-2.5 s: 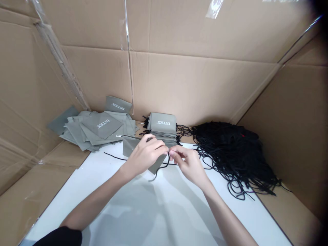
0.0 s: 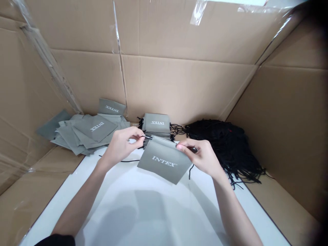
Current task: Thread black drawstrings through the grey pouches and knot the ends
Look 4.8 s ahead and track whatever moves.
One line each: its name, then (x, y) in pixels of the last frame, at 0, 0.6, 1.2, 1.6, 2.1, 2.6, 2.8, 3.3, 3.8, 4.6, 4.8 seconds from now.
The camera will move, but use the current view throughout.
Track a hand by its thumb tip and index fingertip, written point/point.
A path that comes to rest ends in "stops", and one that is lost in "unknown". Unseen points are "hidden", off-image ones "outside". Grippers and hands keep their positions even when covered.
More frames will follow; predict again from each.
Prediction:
grey INTEX pouch: (164, 161) (169, 165) (164, 158) (171, 159) (173, 159) (174, 174) (193, 170) (214, 206) (208, 228) outside outside
black drawstring: (192, 161) (189, 152) (195, 149) (196, 148) (195, 148) (178, 158) (222, 177) hidden hidden outside outside
black drawstring: (132, 161) (132, 161) (132, 161) (132, 161) (132, 161) (132, 161) (132, 161) (132, 161) (149, 164) hidden hidden
thin wire threading needle: (146, 137) (145, 146) (148, 131) (150, 138) (146, 140) (151, 151) (162, 144) (179, 162) (178, 173) (178, 206) (177, 207)
left hand: (143, 139)/(143, 141) (143, 147)/(142, 141) (145, 135)/(138, 128) (148, 138)/(143, 133) (142, 139)/(146, 137) (149, 148)/(143, 155) (139, 132)/(140, 140) (174, 163)/(175, 161) (176, 151)/(177, 149) (169, 243)/outside outside
right hand: (178, 146)/(178, 152) (178, 149)/(179, 155) (181, 144)/(182, 150) (184, 143)/(184, 151) (183, 146)/(183, 152) (179, 154)/(177, 160) (192, 147)/(192, 154) (210, 173)/(214, 180) unknown

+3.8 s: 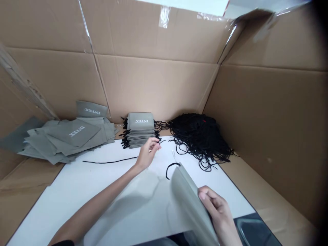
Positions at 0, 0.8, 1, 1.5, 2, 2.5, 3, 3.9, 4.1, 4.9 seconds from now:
grey INTEX pouch: (186, 206) outside outside outside (160, 239) (156, 201) (154, 193) (148, 183) (145, 180) (127, 188)
black drawstring: hidden outside outside outside (194, 244) (182, 223) (176, 177) (173, 190) (174, 172) (160, 171)
black drawstring: (128, 159) hidden hidden hidden outside (116, 170) (112, 173) (115, 175) (112, 172) (96, 175)
thin wire threading needle: (160, 164) (157, 192) (156, 193) (154, 202) (138, 194) (135, 164) (131, 164) (133, 163) (172, 165) (173, 163)
left hand: (158, 145)/(159, 143) (142, 219)/(148, 231) (139, 234)/outside (138, 229)/(144, 240) (135, 182)/(137, 179) (124, 151)/(128, 143) (126, 158)/(127, 170) (130, 161)/(124, 173) (124, 160)/(118, 170) (103, 163)/(98, 175)

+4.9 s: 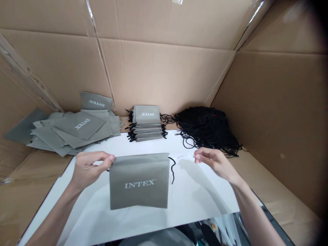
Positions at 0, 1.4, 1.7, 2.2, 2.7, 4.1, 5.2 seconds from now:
grey INTEX pouch: (139, 182) (128, 180) (140, 193) (140, 205) (145, 202) (125, 181) (126, 181)
black drawstring: (173, 166) (160, 158) (166, 163) (140, 170) (147, 176) (156, 165) (150, 164)
black drawstring: (109, 169) (94, 169) (116, 180) hidden hidden (106, 168) (111, 166)
thin wire threading needle: (184, 157) hidden (164, 134) (107, 149) (116, 144) (173, 130) (172, 150)
left hand: (114, 156)/(110, 168) (111, 154)/(106, 167) (136, 159)/(129, 173) (133, 168)/(139, 165) (122, 153)/(130, 157) (117, 152)/(115, 150) (143, 164)/(143, 159)

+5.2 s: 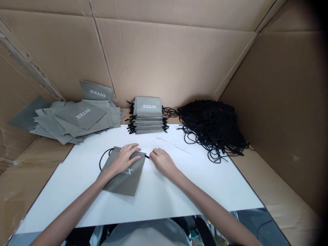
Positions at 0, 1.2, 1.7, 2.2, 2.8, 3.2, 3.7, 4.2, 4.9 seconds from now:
black drawstring: (147, 156) (156, 159) (153, 154) stops
thin wire threading needle: (172, 144) (177, 168) (171, 162) (171, 167) (171, 169) (171, 169) (171, 170) stops
left hand: (140, 156)/(141, 152) (158, 147)/(160, 144) (158, 144)/(157, 144) (158, 144)/(156, 142) (158, 145)/(156, 138) (157, 146)/(155, 138) (156, 143)/(152, 136) (156, 143)/(153, 137) (159, 145)/(154, 135)
right hand: (152, 158)/(151, 158) (175, 145)/(174, 150) (168, 151)/(167, 155) (166, 152)/(165, 157) (166, 153)/(164, 158) stops

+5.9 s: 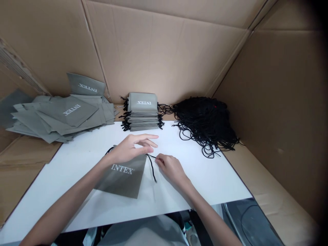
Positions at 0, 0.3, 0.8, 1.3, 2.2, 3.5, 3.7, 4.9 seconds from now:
grey INTEX pouch: (122, 171) (122, 173) (121, 175) (122, 179) (120, 179) (121, 172) (118, 167) (117, 158)
black drawstring: (150, 159) (150, 160) (152, 160) (153, 160) (155, 166) (149, 157) (148, 157) (151, 153)
black drawstring: (109, 150) (106, 153) (101, 157) (88, 159) (88, 159) (92, 155) (94, 153) (92, 151)
thin wire threading needle: hidden hidden hidden hidden hidden (170, 168) (171, 169) (168, 159)
left hand: (153, 149)/(158, 138) (128, 148)/(129, 144) (100, 156)/(103, 155) (152, 150)/(151, 152) (152, 158)/(154, 161) (139, 153)/(140, 154) (137, 152)/(140, 154) (144, 151)/(147, 153)
right hand: (159, 160)/(157, 164) (160, 161)/(158, 165) (163, 162)/(161, 167) (161, 162)/(158, 165) (160, 162)/(157, 165) (162, 162)/(161, 165) (162, 162)/(162, 166) (167, 157)/(162, 161)

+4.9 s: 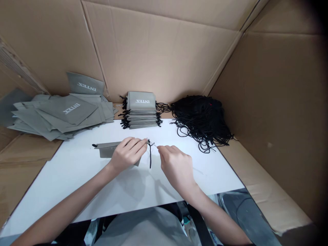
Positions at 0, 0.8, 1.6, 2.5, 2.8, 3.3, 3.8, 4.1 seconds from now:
grey INTEX pouch: (119, 152) (135, 149) (135, 148) stops
black drawstring: (150, 148) (157, 165) (155, 163) (155, 161) (154, 160) (157, 160) (153, 162) (153, 163)
black drawstring: (95, 146) (107, 151) stops
thin wire threading needle: (167, 153) (173, 175) (170, 170) (173, 172) (172, 172) (172, 172) (168, 172) (169, 170)
left hand: (144, 145)/(147, 147) (146, 169)/(147, 165) (140, 162)/(143, 165) (147, 165)/(148, 160) (156, 156)/(154, 156) (161, 155)/(161, 150) (143, 163)/(144, 165) (141, 161)/(144, 165)
right hand: (165, 151)/(161, 155) (171, 175)/(164, 174) (167, 168)/(161, 169) (170, 170)/(163, 168) (170, 170)/(162, 168) (169, 171)/(160, 169) (163, 169)/(158, 169) (166, 168)/(160, 167)

